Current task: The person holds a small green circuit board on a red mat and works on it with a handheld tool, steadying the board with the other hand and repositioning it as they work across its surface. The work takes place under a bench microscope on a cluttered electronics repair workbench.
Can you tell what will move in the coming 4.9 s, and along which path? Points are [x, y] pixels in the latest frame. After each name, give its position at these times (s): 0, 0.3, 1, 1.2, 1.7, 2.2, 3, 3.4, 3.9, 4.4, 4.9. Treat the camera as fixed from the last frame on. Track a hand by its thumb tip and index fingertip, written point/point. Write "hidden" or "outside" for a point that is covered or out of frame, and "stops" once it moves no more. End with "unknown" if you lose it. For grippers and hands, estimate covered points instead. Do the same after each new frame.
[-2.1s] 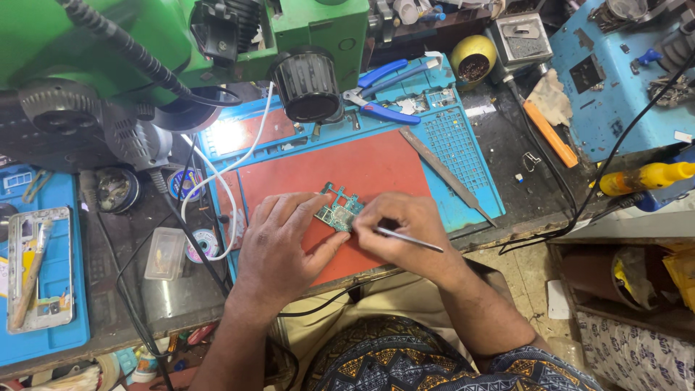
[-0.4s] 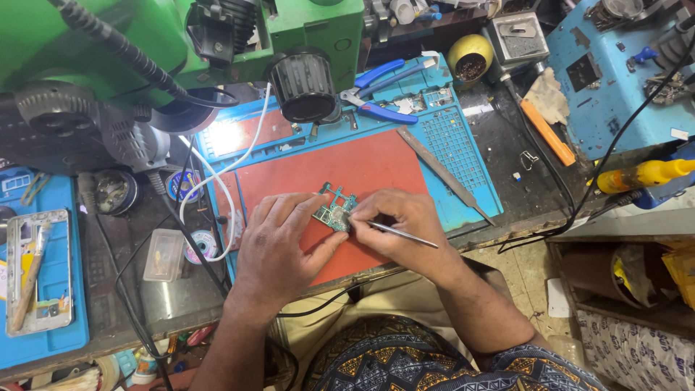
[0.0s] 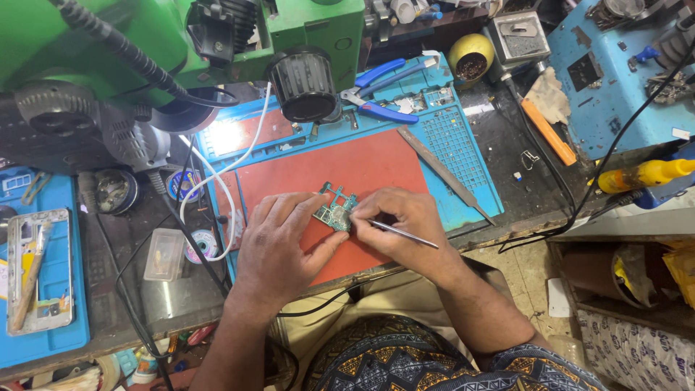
slim metal scalpel tool: [395, 230] [389, 238] [394, 229] [392, 229] [391, 233] [392, 231] [403, 210] [406, 219] [402, 223] [394, 231] [393, 226]
left hand: [341, 238]/[323, 197] [341, 238]/[323, 197] [341, 238]/[323, 197] [341, 238]/[323, 197] [341, 239]/[323, 196] [340, 238]/[322, 196] [343, 240]/[319, 177] [349, 245]/[326, 184] stops
right hand: [355, 227]/[358, 220] [354, 228]/[358, 220] [356, 227]/[356, 219] [355, 227]/[356, 218] [354, 227]/[355, 217] [353, 227]/[355, 217] [365, 208]/[364, 193] [362, 212]/[367, 206] [362, 222]/[363, 212] [359, 222]/[358, 213] [356, 222]/[356, 212]

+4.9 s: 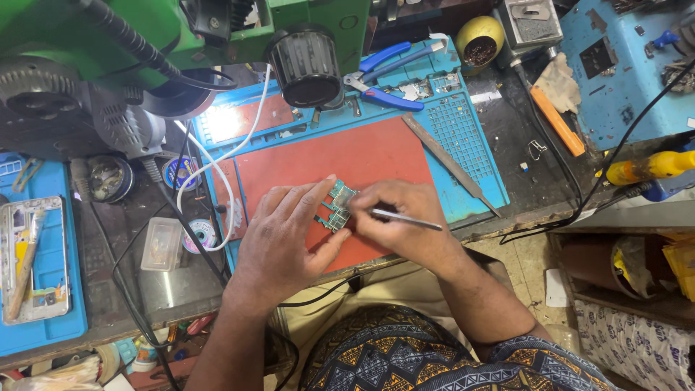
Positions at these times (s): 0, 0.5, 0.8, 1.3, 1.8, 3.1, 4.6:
left hand: [344, 237]/[329, 175] [343, 237]/[330, 176] [344, 237]/[331, 176] [344, 236]/[331, 175] [343, 236]/[330, 177] [343, 235]/[330, 175] [334, 226]/[323, 168]

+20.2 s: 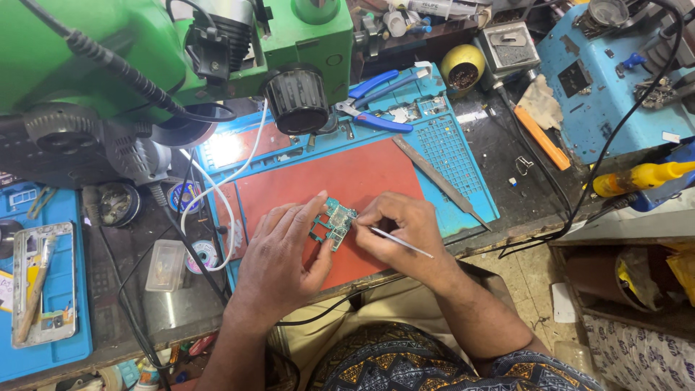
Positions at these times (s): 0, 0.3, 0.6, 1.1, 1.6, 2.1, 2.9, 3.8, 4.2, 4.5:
slim metal scalpel tool: [391, 237] [388, 243] [391, 237] [390, 237] [405, 220] [405, 216] [397, 236] [392, 235] [393, 232] [382, 237]
left hand: [328, 245]/[320, 192] [328, 245]/[320, 192] [328, 245]/[320, 192] [330, 246]/[319, 191] [335, 258]/[322, 190] [345, 253]/[316, 184] [352, 257]/[318, 223] [350, 261]/[319, 230] stops
right hand: [358, 234]/[361, 226] [358, 234]/[358, 224] [356, 231]/[358, 222] [355, 232]/[356, 222] [363, 215]/[367, 209] [369, 214]/[370, 199] [361, 231]/[365, 221] [354, 234]/[359, 224] stops

